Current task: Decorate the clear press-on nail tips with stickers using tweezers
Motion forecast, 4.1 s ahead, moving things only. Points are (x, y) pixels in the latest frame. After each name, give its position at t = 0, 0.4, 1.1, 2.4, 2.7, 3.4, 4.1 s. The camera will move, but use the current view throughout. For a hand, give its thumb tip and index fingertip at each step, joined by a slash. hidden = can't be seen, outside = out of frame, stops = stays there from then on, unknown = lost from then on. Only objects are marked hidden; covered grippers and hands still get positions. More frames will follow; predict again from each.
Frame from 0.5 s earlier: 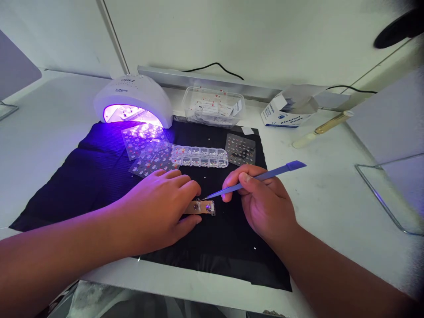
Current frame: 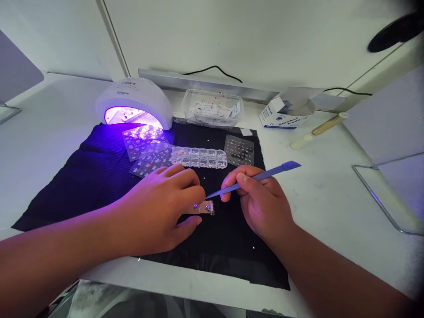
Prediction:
blue tweezers: (254, 179) (253, 179) (272, 172) (315, 185) (294, 236) (296, 220) (299, 216)
left hand: (194, 212)/(198, 209) (199, 208)/(199, 205) (190, 197)/(198, 207) (193, 202)/(200, 211) stops
right hand: (232, 173)/(227, 185) (232, 174)/(226, 185) (256, 160)/(249, 172) (309, 169)/(269, 166) (277, 239)/(237, 230) (275, 214)/(242, 209) (278, 216)/(246, 205)

